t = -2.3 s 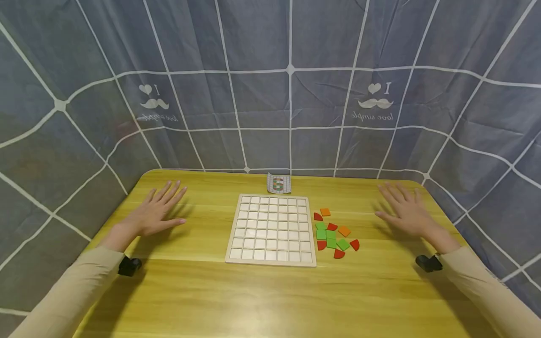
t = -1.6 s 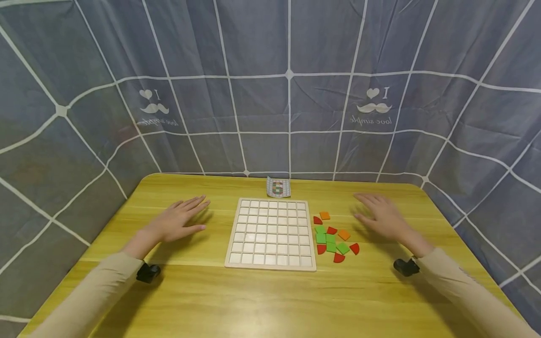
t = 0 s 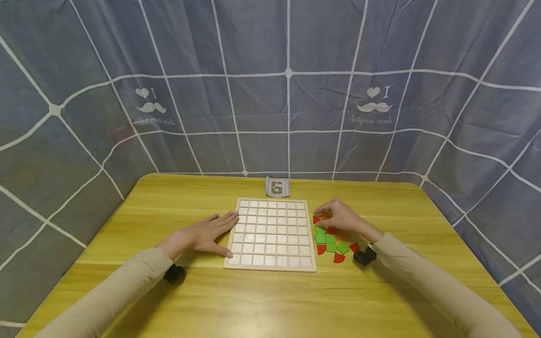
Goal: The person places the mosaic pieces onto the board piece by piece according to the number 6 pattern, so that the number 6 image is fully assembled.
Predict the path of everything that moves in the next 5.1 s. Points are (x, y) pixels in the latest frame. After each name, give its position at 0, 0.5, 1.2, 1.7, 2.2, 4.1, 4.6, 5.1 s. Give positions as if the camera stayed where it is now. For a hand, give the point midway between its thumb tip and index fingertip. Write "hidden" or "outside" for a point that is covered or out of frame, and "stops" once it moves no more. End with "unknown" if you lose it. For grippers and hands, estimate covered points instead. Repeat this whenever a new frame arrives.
red quarter-circle mosaic piece: (316, 220) (316, 220) (317, 218) (314, 215) (304, 209) (281, 211) stops
right hand: (312, 221) (312, 221) (312, 222) (309, 218) (298, 213) (277, 214) (277, 214) (285, 209)

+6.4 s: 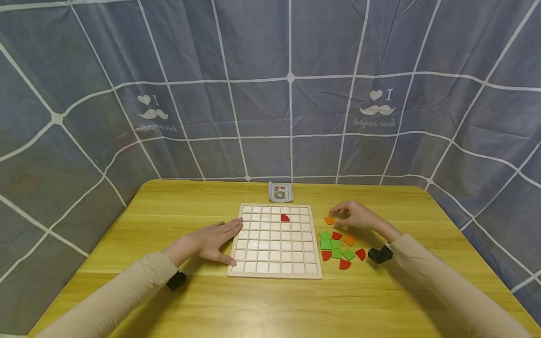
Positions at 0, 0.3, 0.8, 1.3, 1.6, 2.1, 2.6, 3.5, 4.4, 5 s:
orange square mosaic piece: (330, 221) (329, 220) (329, 221) (329, 222) (328, 221) (326, 218) (319, 214) (302, 207) (286, 204) (279, 212)
right hand: (329, 220) (329, 222) (328, 222) (328, 223) (328, 223) (325, 220) (318, 216) (300, 210) (285, 207) (276, 214)

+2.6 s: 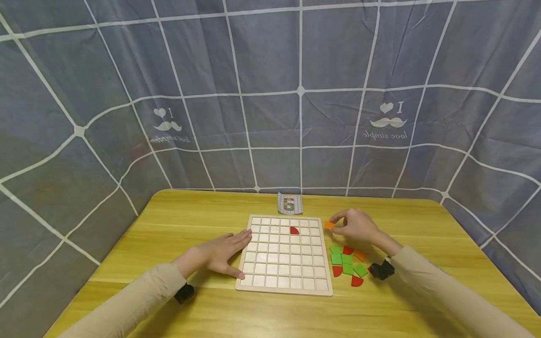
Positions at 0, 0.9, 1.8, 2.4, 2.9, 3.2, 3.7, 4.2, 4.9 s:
orange square mosaic piece: (329, 225) (311, 219) (296, 215) (288, 222) (285, 226) stops
right hand: (328, 228) (309, 221) (294, 218) (285, 225) (283, 229) (283, 230) (283, 230) (283, 230) (304, 223)

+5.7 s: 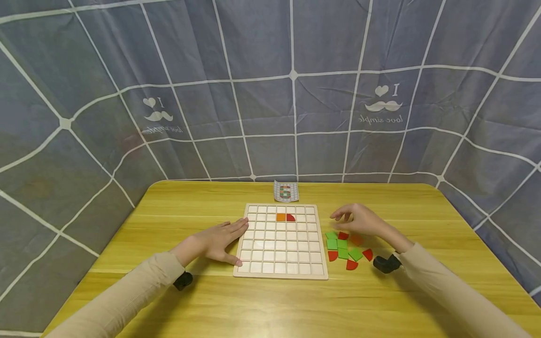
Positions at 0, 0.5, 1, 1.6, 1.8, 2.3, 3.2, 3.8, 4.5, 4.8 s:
red quarter-circle mosaic piece: (343, 236) (343, 236) (342, 236) (342, 229) (342, 230) (341, 231) (339, 233) (336, 229) (315, 217) (305, 215)
right hand: (331, 224) (340, 236) (339, 238) (339, 233) (338, 232) (337, 233) (337, 234) (337, 231) (315, 220) (304, 217)

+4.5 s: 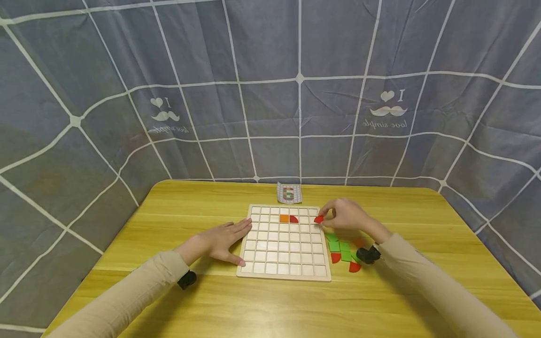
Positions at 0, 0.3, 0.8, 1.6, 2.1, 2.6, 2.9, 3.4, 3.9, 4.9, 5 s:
red quarter-circle mosaic piece: (319, 219) (309, 217) (294, 215) (279, 218) (279, 219) (275, 217) (275, 217) (274, 218) (274, 219) (277, 224) (277, 224)
right hand: (318, 222) (307, 219) (293, 218) (277, 220) (276, 221) (273, 219) (273, 219) (274, 219) (274, 220) (307, 216) (311, 217)

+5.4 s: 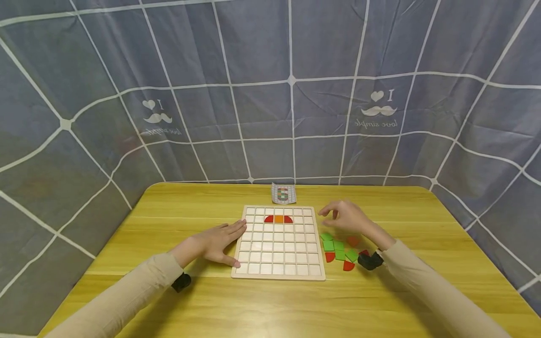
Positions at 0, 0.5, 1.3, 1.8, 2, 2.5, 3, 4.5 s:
green square mosaic piece: (328, 246) (328, 246) (328, 245) (327, 245) (326, 244) (321, 237) (309, 230) (269, 226)
right hand: (318, 221) (324, 238) (325, 248) (325, 247) (324, 247) (319, 239) (307, 232) (266, 228)

